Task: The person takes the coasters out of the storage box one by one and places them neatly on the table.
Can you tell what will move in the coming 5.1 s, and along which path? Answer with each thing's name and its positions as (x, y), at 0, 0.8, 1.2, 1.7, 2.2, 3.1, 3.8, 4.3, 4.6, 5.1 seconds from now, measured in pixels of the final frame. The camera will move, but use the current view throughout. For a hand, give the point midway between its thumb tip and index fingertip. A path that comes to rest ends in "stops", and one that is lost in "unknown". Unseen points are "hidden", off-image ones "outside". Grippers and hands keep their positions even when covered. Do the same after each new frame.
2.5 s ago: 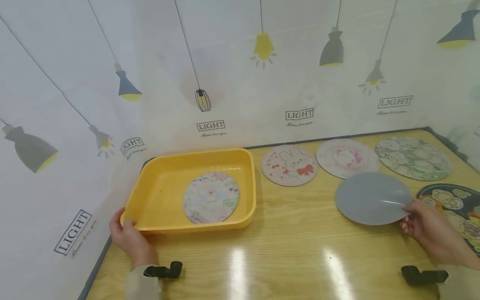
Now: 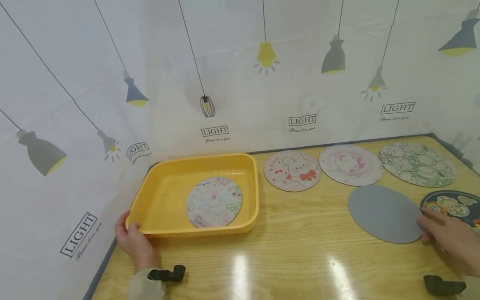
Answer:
right hand: (415, 207) (413, 208) (414, 202) (379, 185) (320, 177) (251, 178) (229, 187) (225, 197) (227, 200) (227, 200)

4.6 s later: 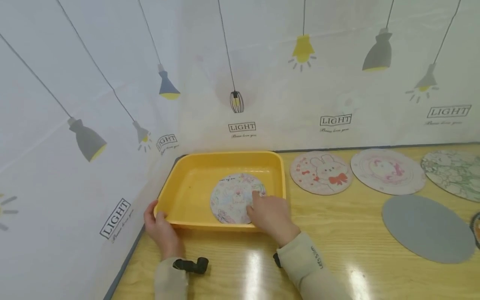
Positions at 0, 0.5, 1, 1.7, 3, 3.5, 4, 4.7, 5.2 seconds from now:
white round coaster with colorful floral doodles: (238, 199) (238, 199) (237, 199) (232, 199) (235, 199) (234, 199) (236, 194) (238, 186) (238, 186)
right hand: (252, 198) (252, 198) (248, 193) (244, 190) (248, 194) (253, 191) (251, 184) (259, 175) (262, 175)

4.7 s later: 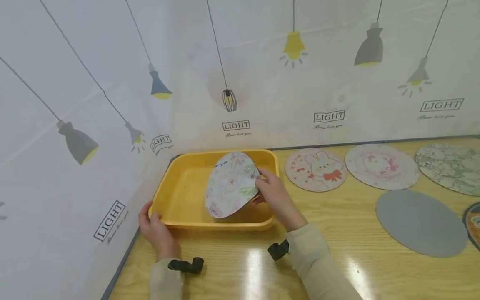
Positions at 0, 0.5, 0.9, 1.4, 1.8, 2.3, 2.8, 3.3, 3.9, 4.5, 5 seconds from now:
white round coaster with colorful floral doodles: (232, 185) (232, 185) (234, 190) (243, 192) (255, 193) (276, 197) (297, 198) (300, 206) (310, 205) (333, 211) (334, 218)
right hand: (252, 174) (255, 174) (257, 174) (269, 175) (281, 177) (305, 180) (322, 178) (324, 186) (331, 188) (349, 192) (348, 198)

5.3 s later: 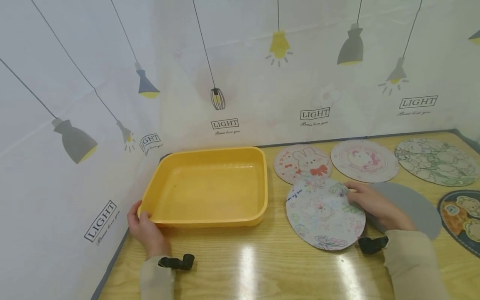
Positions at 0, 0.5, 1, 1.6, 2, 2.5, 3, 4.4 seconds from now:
right hand: (338, 192) (338, 193) (338, 195) (344, 203) (345, 201) (344, 195) stops

